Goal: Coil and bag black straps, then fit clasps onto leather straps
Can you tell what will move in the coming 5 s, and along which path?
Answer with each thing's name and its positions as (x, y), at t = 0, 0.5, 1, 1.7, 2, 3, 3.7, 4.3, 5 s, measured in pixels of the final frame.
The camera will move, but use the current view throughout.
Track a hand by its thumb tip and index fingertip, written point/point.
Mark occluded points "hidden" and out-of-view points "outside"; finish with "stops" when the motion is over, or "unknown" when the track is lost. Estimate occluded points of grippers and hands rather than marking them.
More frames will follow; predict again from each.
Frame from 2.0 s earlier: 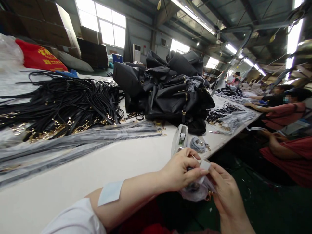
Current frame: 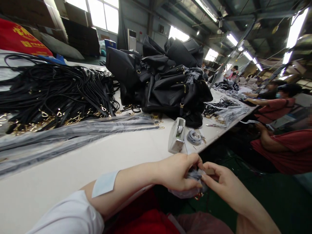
black strap in clear plastic sleeve: (192, 183) (189, 181) (183, 172) (185, 180) (184, 169) (174, 136) (182, 146) (183, 148) (185, 150)
white paper strip: (202, 174) (200, 168) (195, 160) (194, 163) (195, 158) (173, 128) (186, 143) (188, 144) (187, 148)
left hand: (201, 190)/(202, 170) (201, 182)/(201, 167) (194, 158)/(199, 155) (202, 148)/(203, 156) (199, 154)/(197, 148) (174, 126)/(178, 121) (187, 142)/(190, 138) (189, 145)/(191, 140) (181, 148)/(192, 144)
right hand: (198, 175)/(198, 179) (203, 171)/(203, 178) (194, 174)/(193, 159) (197, 172)/(194, 160) (199, 168)/(200, 156) (182, 137)/(180, 139) (201, 153)/(200, 156) (191, 152)/(189, 159) (188, 152)/(188, 161)

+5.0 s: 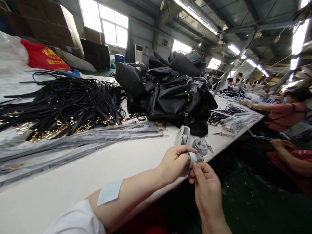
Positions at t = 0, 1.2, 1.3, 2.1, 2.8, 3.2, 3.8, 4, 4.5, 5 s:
black strap in clear plastic sleeve: (191, 161) (203, 168) (201, 165) (214, 135) (202, 141) stops
black strap in clear plastic sleeve: hidden hidden hidden (80, 153) (40, 163) (82, 160) (184, 180) (239, 185) (231, 180) (216, 174)
white paper strip: (193, 159) (204, 167) (202, 164) hidden hidden hidden hidden hidden hidden hidden
left hand: (187, 159)/(198, 154) (204, 171)/(209, 162) (203, 167)/(208, 160) (198, 159)/(197, 151) (137, 142)/(135, 138) (150, 143)/(147, 149) (168, 131)/(167, 144) (177, 129)/(177, 140) (222, 225)/(221, 215) (212, 173)/(217, 178)
right hand: (194, 164)/(194, 173) (193, 164)/(192, 167) (190, 166)/(191, 168) (205, 138)/(208, 137) (192, 153)/(190, 151) (175, 173)/(170, 174) (216, 228)/outside (239, 201)/(233, 219) (223, 186)/(212, 187) (223, 197)/(216, 213)

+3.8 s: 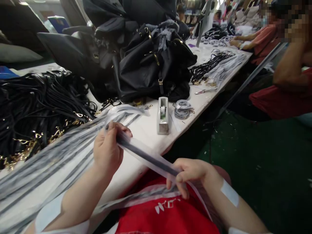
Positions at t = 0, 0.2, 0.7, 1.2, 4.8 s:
black strap in clear plastic sleeve: (149, 158) (186, 154) (193, 143) (174, 145) (99, 113)
left hand: (117, 120)/(125, 132) (131, 113)/(139, 122) (194, 171)/(195, 164) (176, 142)/(185, 142) (141, 112)/(158, 137)
right hand: (178, 183)/(168, 192) (209, 150)/(206, 162) (192, 146)/(186, 148) (192, 154)/(190, 165) unknown

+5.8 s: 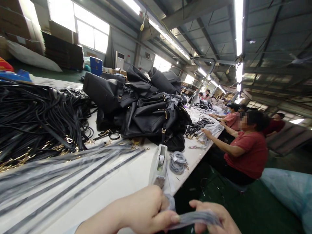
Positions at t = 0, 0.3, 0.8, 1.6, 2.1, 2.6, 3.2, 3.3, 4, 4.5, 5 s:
black strap in clear plastic sleeve: (178, 215) (171, 209) (166, 190) (175, 200) (174, 210) (180, 220) (169, 220) (166, 226) (168, 197) (183, 202) (180, 227)
left hand: (179, 218)/(156, 225) (178, 199)/(164, 231) (165, 165)/(177, 187) (186, 217)/(168, 215) (175, 181)/(181, 229) (173, 181)/(185, 226) (183, 201)/(182, 188) (184, 204)/(182, 194) (169, 174)/(169, 177) (169, 178)/(179, 183) (186, 212)/(188, 197)
right hand: (196, 211)/(193, 214) (174, 207)/(167, 199) (156, 208)/(154, 209) (191, 211)/(187, 211) (186, 206)/(173, 208) unknown

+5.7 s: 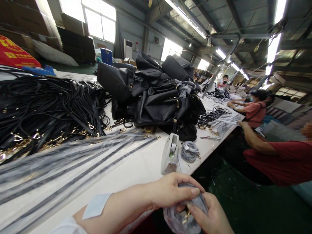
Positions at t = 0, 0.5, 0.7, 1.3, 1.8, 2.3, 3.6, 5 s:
black strap in clear plastic sleeve: (185, 212) (184, 196) (182, 186) (149, 140) (154, 142) (158, 143) (161, 146) (164, 148)
left hand: (203, 192)/(205, 194) (197, 175)/(198, 182) (186, 160)/(189, 165) (138, 126)/(145, 123) (146, 131)/(152, 127) (151, 132)/(156, 129) (154, 135)/(161, 132) (159, 137)/(165, 135)
right hand: (185, 203)/(180, 212) (198, 196)/(186, 187) (207, 189)/(188, 182) (181, 165)/(183, 163) stops

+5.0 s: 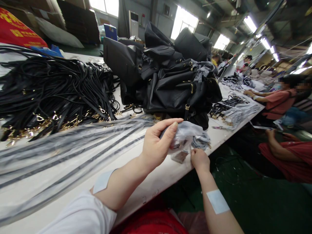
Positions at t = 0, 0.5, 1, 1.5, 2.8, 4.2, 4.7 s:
black strap in clear plastic sleeve: (182, 136) (181, 137) (181, 137) (181, 141) (134, 125) (164, 143) (169, 145)
white paper strip: (191, 153) (191, 153) (190, 153) (190, 152) (160, 156) (178, 155) (182, 162)
spare white paper strips: hidden hidden hidden hidden (157, 156) (151, 175) (151, 175)
left hand: (178, 124)/(183, 122) (176, 124)/(182, 121) (176, 124)/(182, 122) (178, 126)/(181, 125) (121, 108)/(131, 106) (167, 128)/(170, 132) (174, 141)/(177, 138)
right hand: (190, 153)/(192, 152) (190, 153)/(193, 153) (192, 152)/(194, 153) (193, 152)/(192, 153) (169, 167)/(167, 163) (183, 159)/(185, 162) (183, 160)/(187, 169)

